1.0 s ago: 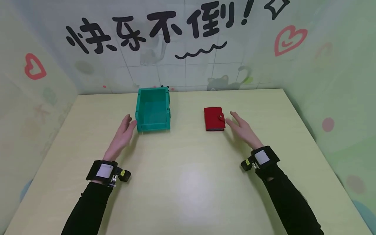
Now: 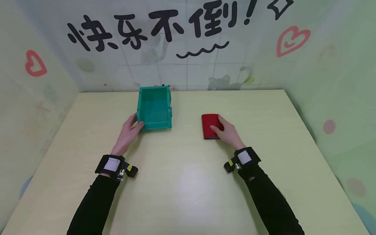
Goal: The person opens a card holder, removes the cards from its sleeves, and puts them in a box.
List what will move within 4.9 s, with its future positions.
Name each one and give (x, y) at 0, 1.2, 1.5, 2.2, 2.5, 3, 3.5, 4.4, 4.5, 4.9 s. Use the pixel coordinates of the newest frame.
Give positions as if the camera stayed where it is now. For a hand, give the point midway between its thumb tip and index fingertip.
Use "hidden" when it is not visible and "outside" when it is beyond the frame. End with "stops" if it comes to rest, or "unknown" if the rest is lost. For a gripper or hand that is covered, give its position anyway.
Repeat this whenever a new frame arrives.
teal plastic bin: (154, 108) (190, 107) stops
red card holder: (211, 127) (201, 152) (195, 155) stops
left hand: (140, 116) (174, 121) (184, 141) (189, 147) (189, 147) (189, 147) (188, 146) (189, 144) stops
right hand: (213, 121) (204, 149) (200, 152) (200, 153) (200, 152) (203, 153) (200, 156) stops

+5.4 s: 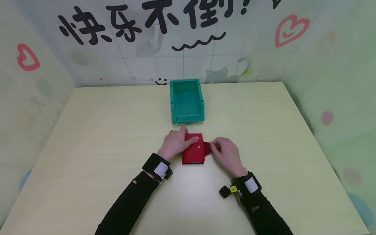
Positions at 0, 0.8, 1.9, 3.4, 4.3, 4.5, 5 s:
red card holder: (193, 149) (198, 146) (193, 148) (186, 151) stops
red VIP card: hidden hidden hidden (176, 151) (177, 150) (180, 150) (184, 149)
left hand: (189, 138) (193, 131) (185, 131) (165, 141) stops
right hand: (207, 145) (203, 137) (188, 141) (179, 140) (181, 148) (183, 147) (187, 147)

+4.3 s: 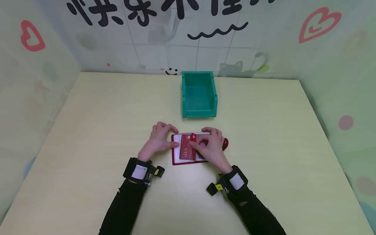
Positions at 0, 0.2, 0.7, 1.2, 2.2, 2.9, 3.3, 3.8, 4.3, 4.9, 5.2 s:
red VIP card: (188, 147) (191, 147) (196, 146) (200, 145) (205, 108) (200, 101) stops
right hand: (192, 144) (193, 144) (198, 143) (201, 140) (204, 108) (197, 99) (196, 100) (196, 102) (196, 127) (203, 137) (203, 136)

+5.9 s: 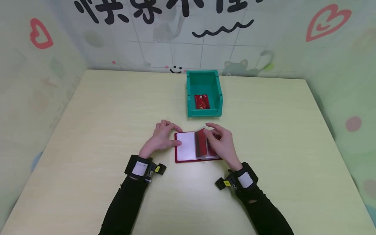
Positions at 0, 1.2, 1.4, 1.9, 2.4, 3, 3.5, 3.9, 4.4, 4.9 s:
red VIP card: (201, 143) (186, 146) (186, 147) (188, 146) (190, 147) (194, 147) (196, 147) (198, 147) (205, 146) (214, 124)
left hand: (179, 136) (180, 144) (179, 147) (179, 146) (181, 145) (183, 144) (184, 143) (186, 145) (185, 144) (185, 138)
right hand: (202, 128) (190, 143) (190, 143) (192, 144) (193, 143) (197, 142) (200, 141) (201, 143) (206, 141) (214, 117)

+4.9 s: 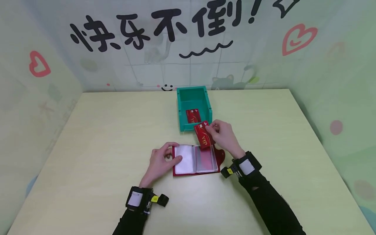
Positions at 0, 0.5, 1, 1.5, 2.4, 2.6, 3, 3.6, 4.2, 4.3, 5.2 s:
red VIP card: (204, 135) (197, 110) (190, 116) (190, 118) (194, 117) stops
left hand: (178, 150) (178, 150) (178, 150) (178, 150) (182, 150) (184, 149) (191, 148) (191, 146) stops
right hand: (204, 129) (196, 104) (190, 114) (190, 113) (201, 149) (201, 149) (203, 148) (208, 144) (207, 145) (207, 145) (200, 142)

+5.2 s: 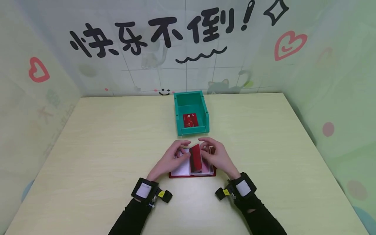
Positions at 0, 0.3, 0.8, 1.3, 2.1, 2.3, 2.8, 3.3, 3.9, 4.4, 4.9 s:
red VIP card: (196, 158) (188, 160) (180, 162) (180, 161) (180, 161) (180, 162) (181, 161) (181, 161) (181, 161) (186, 160) (193, 158)
left hand: (187, 147) (182, 146) (172, 156) (172, 157) (171, 158) (171, 158) (172, 157) stops
right hand: (197, 145) (187, 151) (184, 154) (185, 154) (184, 157) (184, 160) (185, 160) (186, 156) (186, 156) (190, 153) (194, 153)

